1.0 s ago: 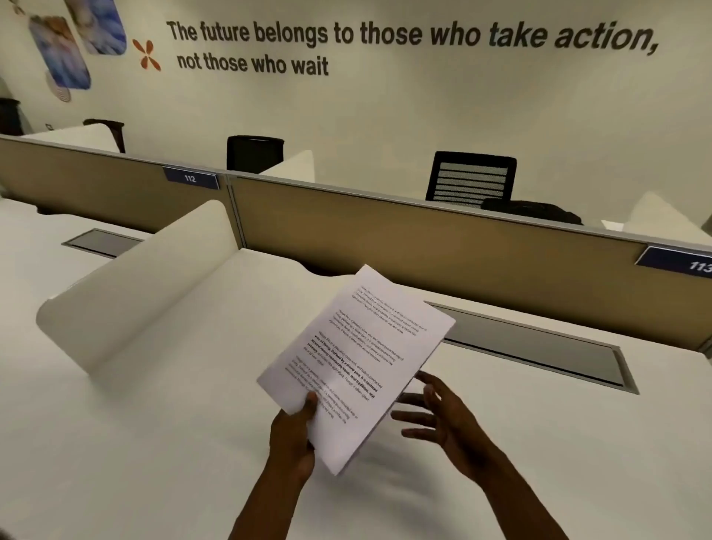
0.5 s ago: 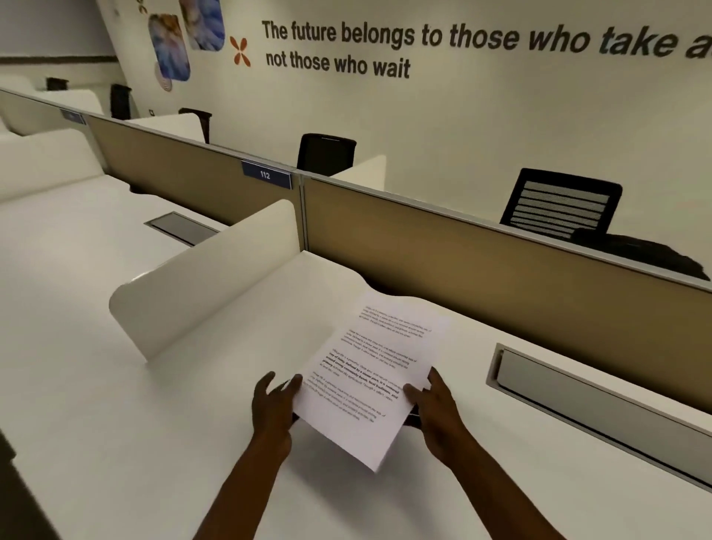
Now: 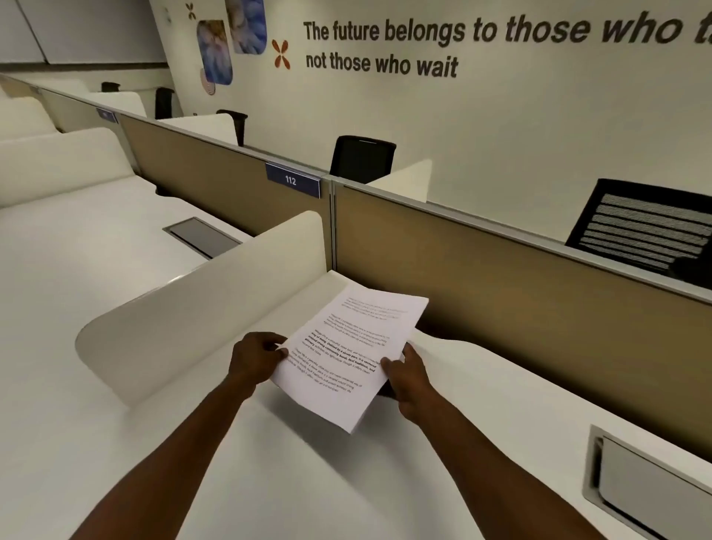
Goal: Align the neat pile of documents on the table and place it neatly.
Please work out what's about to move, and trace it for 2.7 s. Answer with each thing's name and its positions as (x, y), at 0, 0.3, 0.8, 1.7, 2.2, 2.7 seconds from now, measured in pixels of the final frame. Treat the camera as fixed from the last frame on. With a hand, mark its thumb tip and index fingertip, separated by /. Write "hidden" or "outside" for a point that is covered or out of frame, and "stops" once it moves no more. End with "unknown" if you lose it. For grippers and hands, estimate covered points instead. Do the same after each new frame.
stack of printed white documents: (347, 354) (322, 339) (326, 321) stops
left hand: (286, 350)/(285, 340) (268, 346)/(266, 338) (275, 312)/(271, 306) (280, 313)/(266, 310) (279, 313)/(265, 309) (277, 314)/(261, 306)
right hand: (381, 360)/(383, 340) (357, 354)/(380, 343) (354, 341)/(353, 328) (356, 341)/(352, 325) (354, 337)/(353, 330) (351, 348)/(356, 340)

